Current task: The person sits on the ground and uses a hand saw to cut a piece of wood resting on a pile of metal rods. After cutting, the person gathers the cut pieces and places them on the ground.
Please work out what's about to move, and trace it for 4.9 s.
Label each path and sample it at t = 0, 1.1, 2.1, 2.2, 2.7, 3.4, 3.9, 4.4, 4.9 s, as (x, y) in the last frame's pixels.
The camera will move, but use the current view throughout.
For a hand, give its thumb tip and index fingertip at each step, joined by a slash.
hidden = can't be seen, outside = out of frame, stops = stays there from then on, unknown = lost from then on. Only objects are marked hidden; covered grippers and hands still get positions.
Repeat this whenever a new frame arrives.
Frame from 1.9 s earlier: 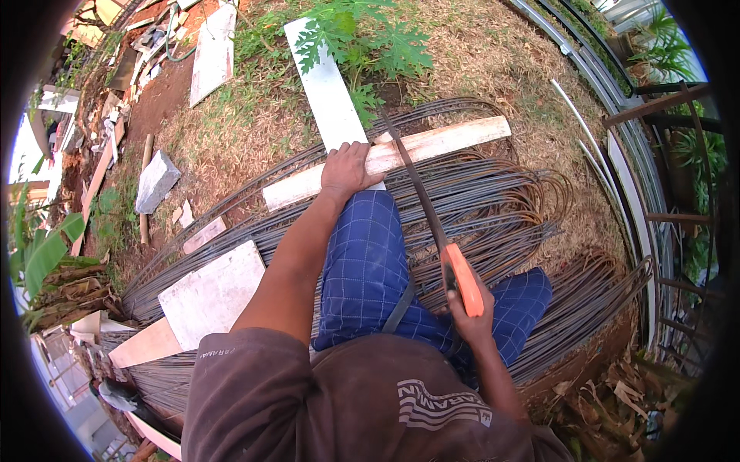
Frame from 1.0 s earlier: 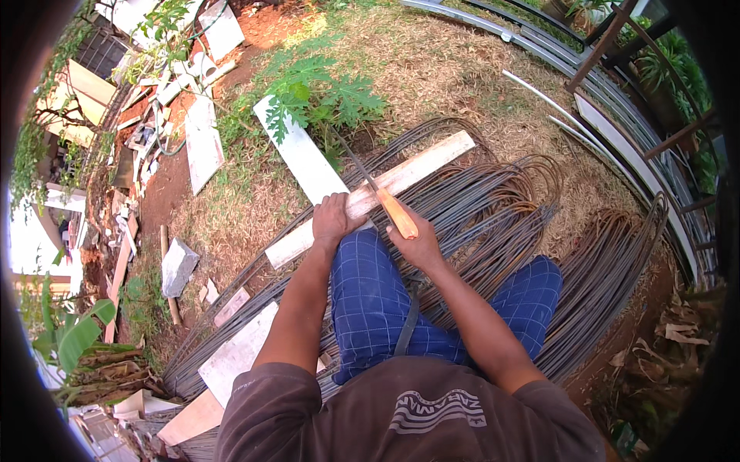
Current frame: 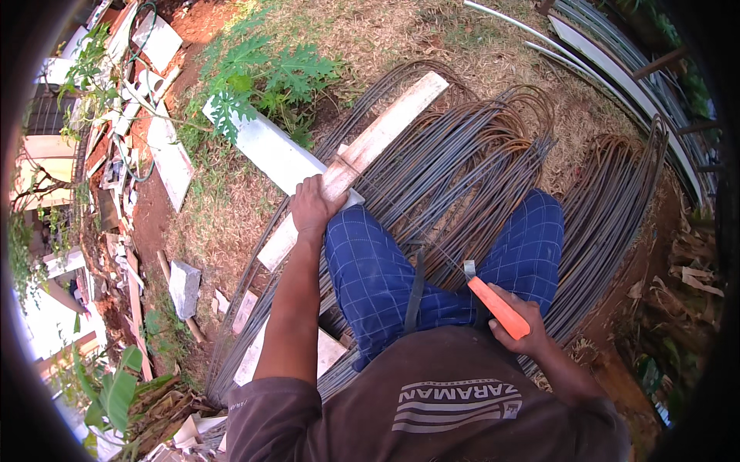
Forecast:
hand saw with orange handle: (445, 256) (429, 244) (355, 169) (418, 228) (366, 165) (347, 160) (345, 168) (360, 171) (422, 223)
left hand: (347, 195)/(320, 180) (346, 191)/(319, 178) (355, 192)/(326, 174) (358, 193)/(329, 176) (361, 195)/(337, 171) (355, 188)/(329, 162) (356, 185)/(327, 169) stops
right hand: (487, 315)/(484, 273) (477, 314)/(473, 273) (400, 219)/(395, 190) (470, 293)/(462, 256) (400, 213)/(405, 214) (380, 196)/(380, 183) (384, 217)/(383, 181) (397, 217)/(394, 185) (476, 269)/(468, 233)

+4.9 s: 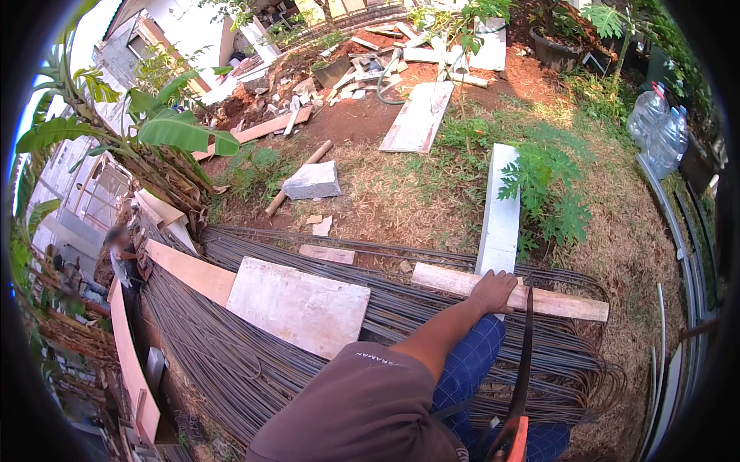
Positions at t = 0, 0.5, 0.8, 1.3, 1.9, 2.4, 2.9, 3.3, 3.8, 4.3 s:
hand saw with orange handle: (523, 375) (526, 369) (536, 278) (530, 312) (538, 296) (537, 292) (544, 292) (540, 292) stops
right hand: (513, 429)/(530, 407) (512, 405)/(531, 382) (529, 330)/(529, 330) (519, 368)/(529, 353) (531, 351)/(530, 357) (538, 338)/(537, 342) (542, 342)/(542, 344) (544, 339)/(539, 354) stops

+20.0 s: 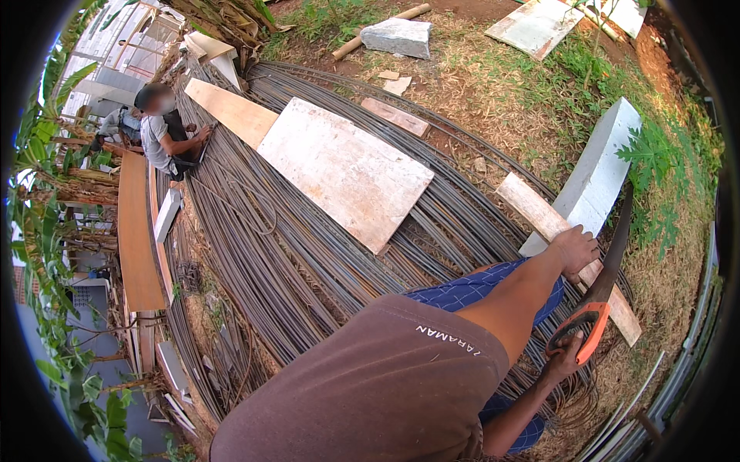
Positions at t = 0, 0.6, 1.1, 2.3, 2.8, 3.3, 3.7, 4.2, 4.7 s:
hand saw with orange handle: (604, 285) (601, 284) (559, 352) (544, 375) (558, 357) (580, 327) (614, 277) (602, 291) (567, 340)
left hand: (574, 281)/(588, 255) (573, 282)/(587, 256) (571, 279)/(585, 250) (570, 275)/(582, 245) (570, 273)/(580, 242) (569, 271)/(581, 241) (571, 276)/(584, 248) stops
right hand: (581, 333)/(572, 338) (578, 334)/(569, 338) (517, 403)/(538, 391) (495, 425)/(526, 409) (509, 407)/(540, 391) (540, 372)/(566, 357) (575, 322)/(590, 311) (561, 344)/(579, 331) (528, 386)/(551, 372)

